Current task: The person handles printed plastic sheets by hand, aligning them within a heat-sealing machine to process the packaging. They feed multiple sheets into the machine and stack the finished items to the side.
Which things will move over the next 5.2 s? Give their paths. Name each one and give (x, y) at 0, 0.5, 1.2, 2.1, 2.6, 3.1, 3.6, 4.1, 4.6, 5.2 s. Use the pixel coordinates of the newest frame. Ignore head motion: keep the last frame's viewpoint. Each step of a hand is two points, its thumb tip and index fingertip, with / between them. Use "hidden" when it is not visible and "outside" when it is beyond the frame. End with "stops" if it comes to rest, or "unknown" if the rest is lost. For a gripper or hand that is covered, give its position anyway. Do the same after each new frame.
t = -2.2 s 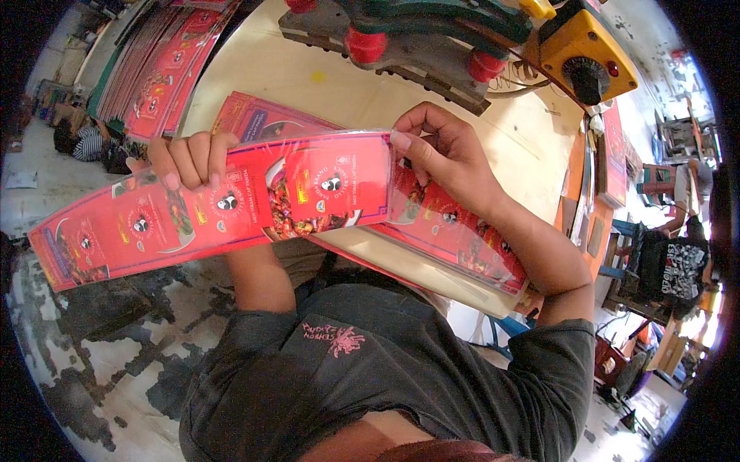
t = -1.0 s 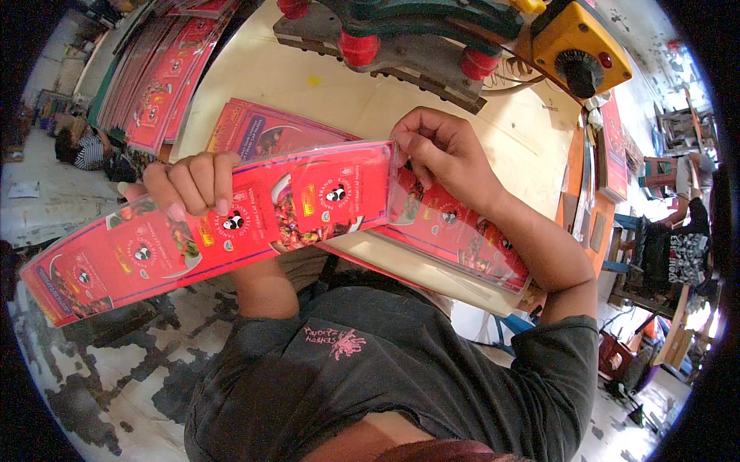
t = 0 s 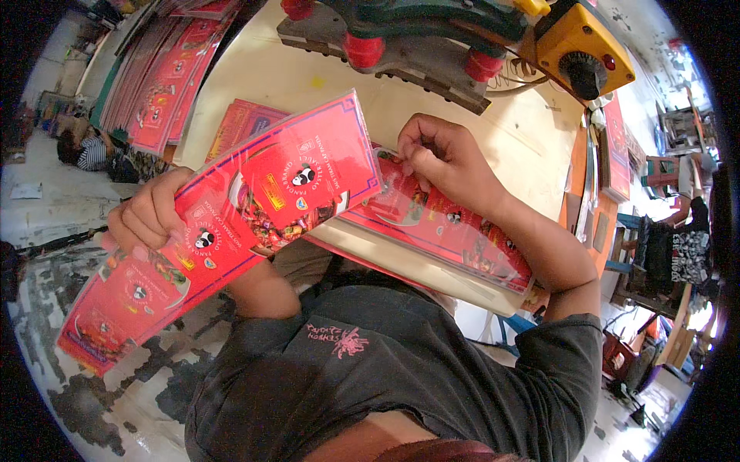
red printed sheet in clear plastic sleeve: (185, 254) (182, 243) (175, 236) (143, 256) (156, 243) (177, 237) (247, 210) (272, 174) (325, 194) (367, 190)
thin clear plastic trim strip: (386, 157) hidden hidden (370, 218) (387, 289) hidden hidden hidden hidden hidden
left hand: (103, 250)/(137, 258) (119, 227)/(138, 233) (115, 202)/(138, 219) (100, 250)/(111, 250) (107, 232)/(122, 233) (120, 209)/(141, 219) (239, 149)/(266, 172) (215, 140)/(251, 100) (178, 160)/(184, 155) (230, 152)/(242, 163)
right hand: (412, 151)/(407, 153) (408, 163)/(383, 131) (400, 194)/(374, 183) (400, 197)/(375, 190) (402, 265)/(377, 260) (412, 286)/(378, 267) (399, 248)/(383, 165) (431, 203)/(420, 159) (512, 230)/(488, 194) (509, 213)/(488, 171)

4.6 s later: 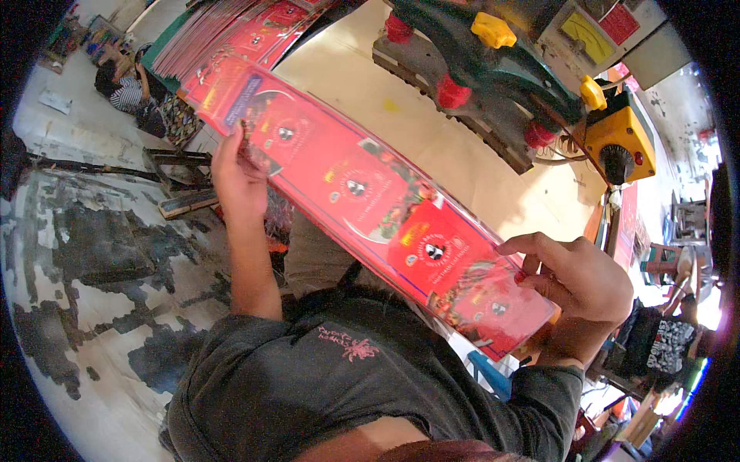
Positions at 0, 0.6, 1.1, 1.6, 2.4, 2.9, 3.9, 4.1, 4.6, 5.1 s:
red printed sheet in clear plastic sleeve: (376, 206) (402, 214) (418, 220) (413, 218) (416, 211) stops
left hand: (235, 127)/(241, 124) (289, 138)/(294, 152) (290, 154)/(282, 179) (347, 223)/(358, 158) (364, 225)/(377, 171) (292, 47)/(292, 37) outside outside outside outside
right hand: (528, 278)/(515, 243) (527, 263)/(518, 224) (502, 268)/(495, 229) (475, 269)/(486, 234) (481, 263)/(488, 237) (481, 267)/(484, 238) (478, 257)/(481, 228) (477, 257)/(480, 227) (479, 252)/(476, 218) (478, 252)/(477, 215)

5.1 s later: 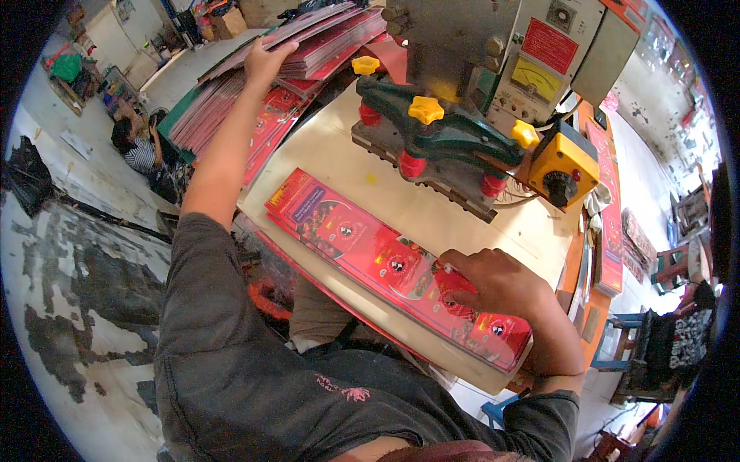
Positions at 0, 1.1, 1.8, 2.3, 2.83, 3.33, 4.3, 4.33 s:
red printed sheet in clear plastic sleeve: (303, 30) (286, 60) (252, 94) (246, 165) (276, 226) (288, 264) (296, 290) (300, 288)
left hand: (295, 45)/(274, 41) (242, 89)/(262, 87) (171, 201)/(179, 186) (182, 263)/(186, 252) (177, 267)/(182, 252) (130, 269)/(143, 233) (226, 320)/(231, 338) (231, 320)/(237, 338)
right hand: (457, 296)/(452, 264) (458, 298)/(452, 263) (459, 296)/(453, 266) (457, 292)/(455, 264) (440, 275)/(446, 214) (428, 260)/(421, 270) (426, 258)/(426, 230) (425, 260)/(423, 232)

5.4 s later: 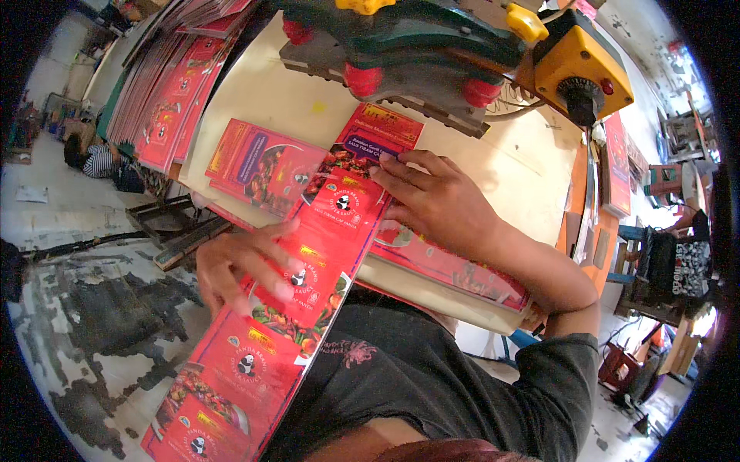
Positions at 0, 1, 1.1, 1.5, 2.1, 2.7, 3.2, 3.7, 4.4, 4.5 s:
red printed sheet in clear plastic sleeve: (301, 275) (297, 266) (298, 268) (312, 265) (303, 266) (304, 265) (301, 267) (307, 264) stops
left hand: (233, 330)/(258, 310) (311, 217)/(322, 179) (309, 213)/(322, 179) (312, 213)/(327, 174) stops
right hand: (393, 217)/(381, 173) (393, 215)/(376, 163) stops

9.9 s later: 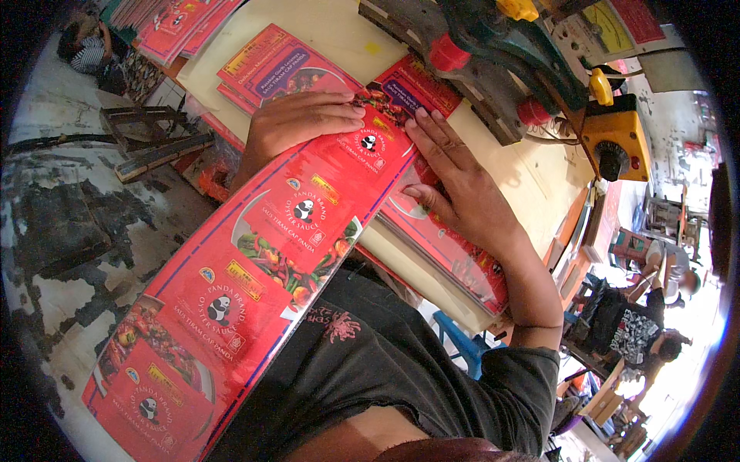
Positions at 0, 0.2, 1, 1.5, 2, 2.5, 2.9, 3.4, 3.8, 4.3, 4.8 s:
red printed sheet in clear plastic sleeve: (303, 210) (303, 210) (296, 205) (256, 195) (223, 134) (219, 119) (229, 110) (244, 96) (223, 101) (236, 110) (232, 115)
left hand: (335, 163)/(356, 118) (335, 164)/(355, 120) (327, 160)/(351, 116) (316, 148)/(330, 101) (251, 102)/(247, 49) (187, 87)/(224, 37) (142, 173)/(207, 43) (134, 155)/(204, 26) (125, 170)/(191, 29) (128, 196)/(178, 34) (136, 213)/(170, 41)
right hand: (411, 191)/(415, 124) (411, 192)/(415, 124) (412, 192)/(416, 122) (410, 193)/(409, 128) (422, 189)/(417, 151) (426, 196)/(425, 169) (434, 185)/(441, 156) (449, 164)/(446, 143) (455, 158)/(451, 138) (434, 182)/(440, 168) (437, 180)/(437, 170)

